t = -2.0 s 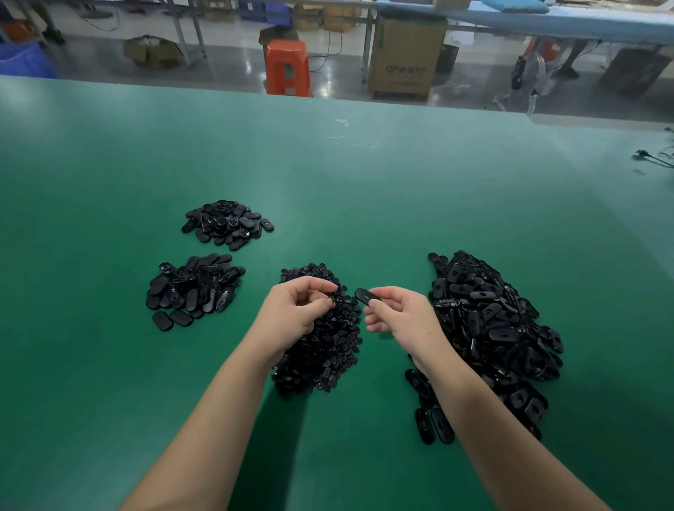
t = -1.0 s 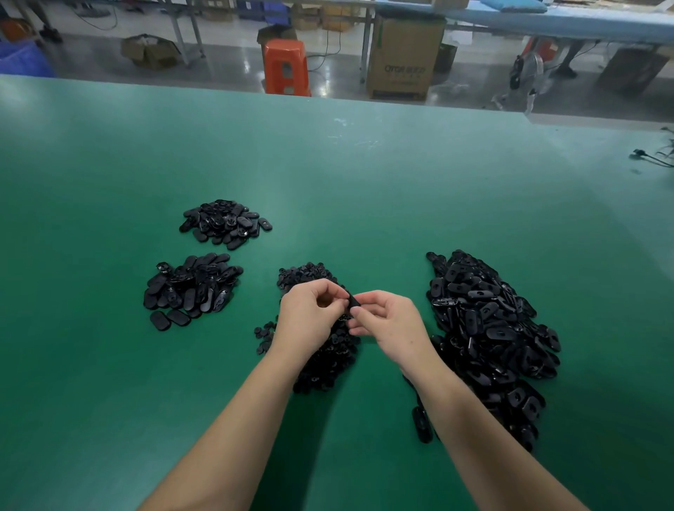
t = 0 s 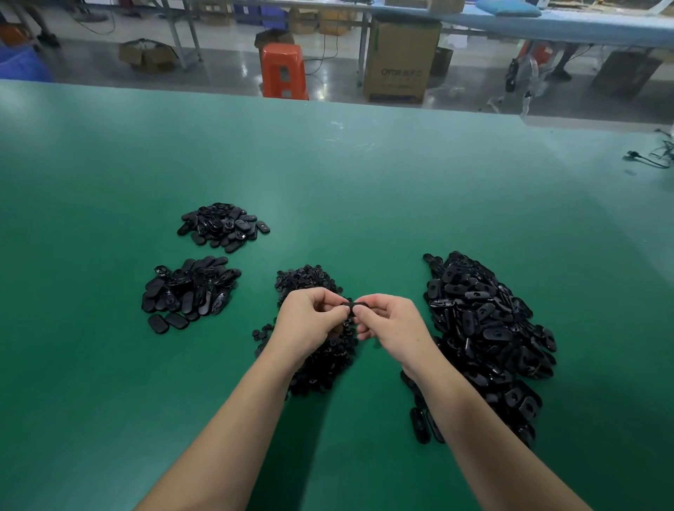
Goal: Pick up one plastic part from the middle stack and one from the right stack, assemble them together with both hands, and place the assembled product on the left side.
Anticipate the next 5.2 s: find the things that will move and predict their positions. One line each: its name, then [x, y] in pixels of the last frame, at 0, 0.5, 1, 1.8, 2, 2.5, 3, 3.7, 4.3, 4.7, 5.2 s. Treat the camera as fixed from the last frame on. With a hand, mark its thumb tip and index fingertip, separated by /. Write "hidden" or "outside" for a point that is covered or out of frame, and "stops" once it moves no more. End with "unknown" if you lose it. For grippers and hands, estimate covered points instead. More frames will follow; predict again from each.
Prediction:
black oval plastic shell: hidden hidden hidden hidden hidden hidden [415, 333] [384, 316] [361, 316] [353, 310] [355, 309]
black oval plastic shell: hidden hidden hidden hidden hidden [409, 348] [391, 346] [391, 346] [391, 346] hidden hidden
small black plastic button: hidden hidden hidden hidden hidden hidden hidden hidden [308, 311] [340, 305] [344, 307]
left hand: [345, 311]/[345, 310] [342, 319]/[341, 320] [343, 315]/[343, 320] [189, 295]/[184, 286] [204, 292]/[209, 282] [269, 318]/[274, 316] [272, 323]/[276, 318] [278, 326]/[279, 328] [306, 312]/[303, 312] [333, 312]/[334, 315] [337, 309]/[341, 306]
right hand: [356, 311]/[351, 309] [351, 321]/[345, 316] [354, 316]/[347, 312] [402, 358]/[406, 335] [404, 353]/[406, 341] [411, 344]/[401, 336] [426, 327]/[406, 310] [383, 318]/[380, 310] [359, 313]/[358, 309] [351, 307]/[352, 300] [357, 306]/[352, 299]

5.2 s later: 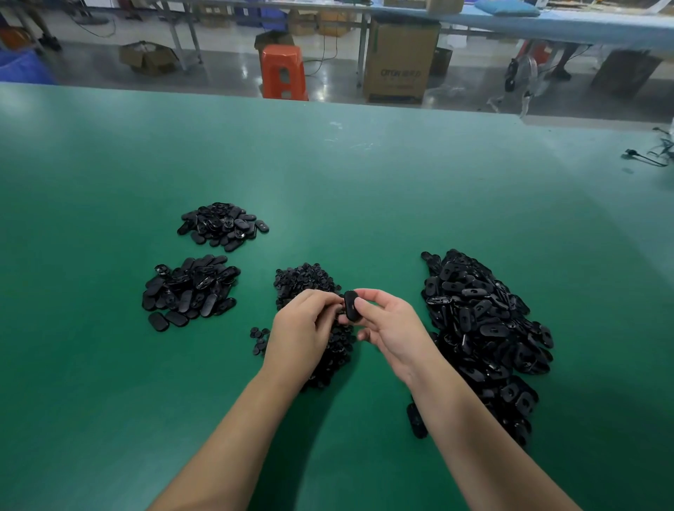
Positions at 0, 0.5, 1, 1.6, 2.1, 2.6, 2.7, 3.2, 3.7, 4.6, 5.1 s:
black oval plastic shell: hidden hidden hidden hidden hidden hidden hidden hidden hidden [389, 339] [384, 318]
left hand: [334, 306]/[338, 303] [335, 302]/[339, 301] [351, 304]/[354, 305] [346, 306]/[347, 311] [344, 312]/[339, 308] [344, 314]/[342, 317] [343, 314]/[340, 318] [341, 313]/[339, 318] [337, 317]/[335, 321] [187, 301]/[184, 302] [254, 321]/[257, 319]
right hand: [354, 303]/[349, 296] [358, 308]/[363, 290] [364, 301]/[355, 296] [358, 309]/[347, 299] [352, 320]/[346, 310] [357, 321]/[346, 316] [357, 321]/[347, 314] [351, 318]/[344, 313] [353, 317]/[342, 310] [376, 342]/[388, 326] [385, 323]/[384, 299]

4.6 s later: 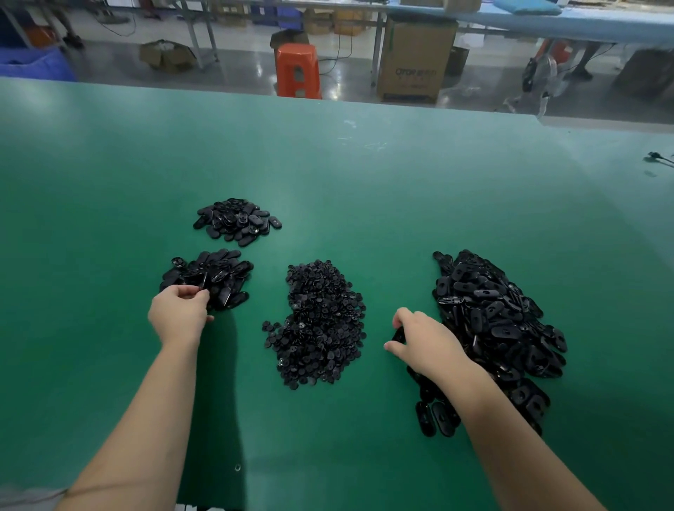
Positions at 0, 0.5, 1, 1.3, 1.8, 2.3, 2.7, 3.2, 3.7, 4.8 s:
black oval plastic shell: [399, 337] [394, 315] [389, 315] [384, 313] [379, 300] [374, 295] [373, 295] [381, 305] [375, 296] [377, 303]
small black plastic button: hidden hidden hidden [294, 305] [353, 292] [360, 292] [359, 291] [370, 297] [369, 296] hidden
left hand: [202, 293]/[198, 294] [266, 315]/[269, 313] [272, 325]/[272, 324] [293, 310]/[290, 311] [347, 296]/[348, 293] [358, 296]/[360, 296] [351, 293]/[353, 291] [364, 299]/[368, 298] [364, 301]/[365, 301] [366, 306]/[365, 307]
right hand: [385, 339]/[398, 324] [395, 320]/[394, 296] [389, 315]/[390, 307] [387, 310]/[387, 311] [389, 300]/[379, 296] [384, 293]/[379, 298] [377, 298]/[383, 281] [370, 309]/[371, 314] [382, 300]/[368, 291] [374, 307]/[366, 303]

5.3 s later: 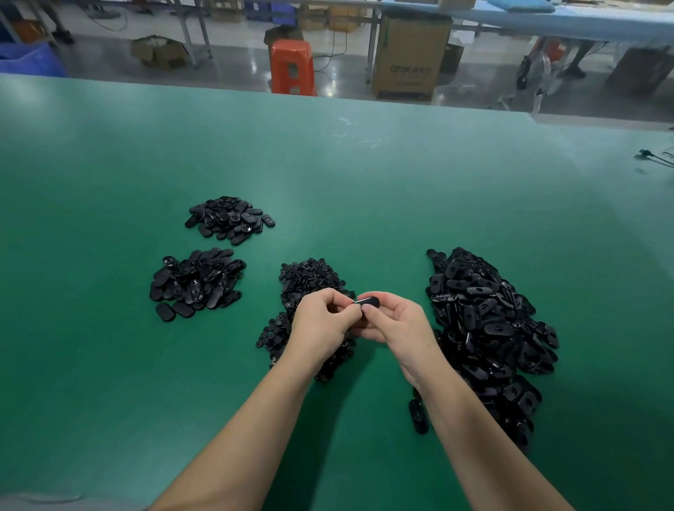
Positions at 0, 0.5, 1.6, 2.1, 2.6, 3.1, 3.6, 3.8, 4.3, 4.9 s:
black oval plastic shell: hidden hidden [404, 363] [398, 328] [382, 295] [374, 296] [373, 302] [377, 303] [376, 307] [371, 311]
left hand: [358, 307]/[355, 310] [358, 307]/[353, 311] [255, 286]/[260, 289] [273, 301]/[276, 307] [294, 309]/[289, 314] [288, 304]/[284, 310] [291, 306]/[287, 313] [286, 304]/[285, 309] [253, 315]/[263, 314] [258, 332]/[255, 327]
right hand: [364, 309]/[357, 304] [367, 307]/[359, 300] [401, 364]/[400, 347] [389, 314]/[394, 316] [384, 302]/[388, 299] [378, 306]/[375, 296] [371, 305]/[374, 306] [376, 306]/[376, 291] [376, 308]/[378, 304] [370, 311]/[373, 308]

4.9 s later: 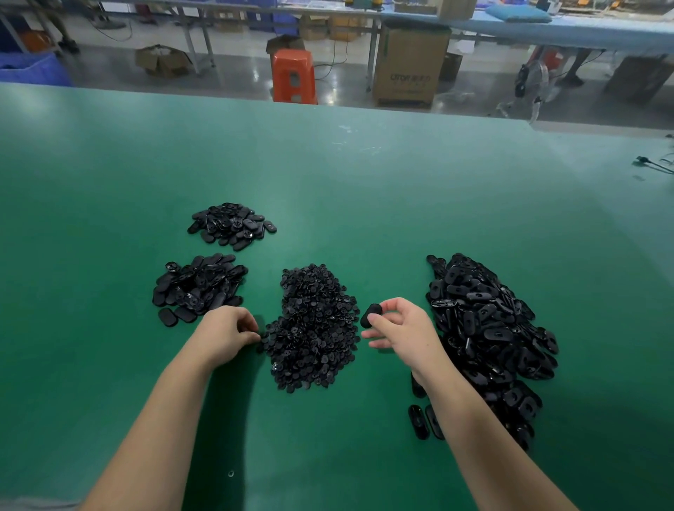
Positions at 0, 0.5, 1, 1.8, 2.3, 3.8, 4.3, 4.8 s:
small black plastic button: hidden hidden [349, 299] [357, 303] [360, 309] hidden hidden hidden
left hand: [259, 338]/[256, 332] [266, 314]/[265, 309] [341, 299]/[349, 301] [350, 306]/[359, 302] [354, 310]/[357, 310] [357, 320]/[358, 322] [356, 324]/[355, 328] [349, 330]/[349, 331]
right hand: [370, 317]/[374, 314] [379, 310]/[371, 308] [377, 307]/[374, 310] [371, 314]/[370, 311] [366, 317]/[363, 308] [369, 320]/[362, 316] [366, 326]/[360, 321] [362, 326]/[353, 321]

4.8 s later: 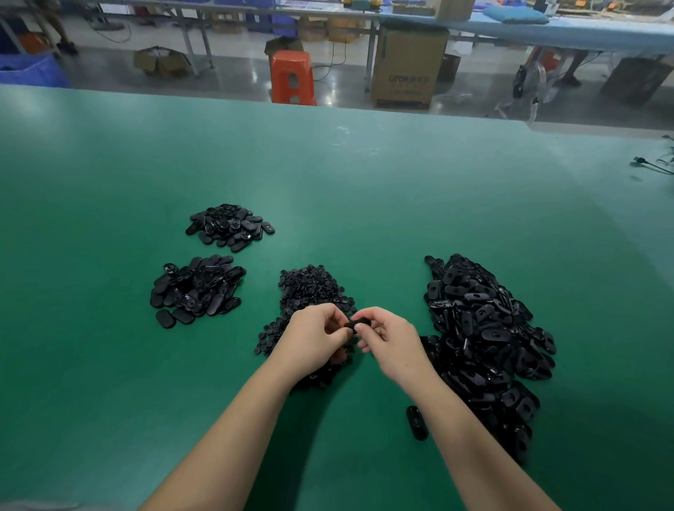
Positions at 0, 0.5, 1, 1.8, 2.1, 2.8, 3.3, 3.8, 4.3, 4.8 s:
black oval plastic shell: [417, 422] [417, 422] [417, 422] [398, 385] [395, 381] [385, 349] [378, 332] [374, 316] [368, 313] [374, 313]
small black plastic button: hidden hidden hidden hidden hidden hidden hidden hidden [317, 305] [350, 309]
left hand: [346, 332]/[346, 332] [194, 291]/[193, 292] [176, 287]/[181, 281] [263, 318]/[268, 317] [252, 323]/[261, 315] [266, 326]/[269, 325] [269, 326]/[266, 329] [264, 318]/[263, 321] [313, 310]/[314, 305] [344, 313]/[350, 308]
right hand: [360, 327]/[350, 322] [396, 345]/[396, 333] [401, 404]/[402, 370] [377, 369]/[393, 353] [373, 363]/[384, 346] [396, 346]/[375, 328] [382, 325]/[371, 319] [375, 318]/[373, 309] [367, 307]/[362, 315] [370, 312]/[374, 298]

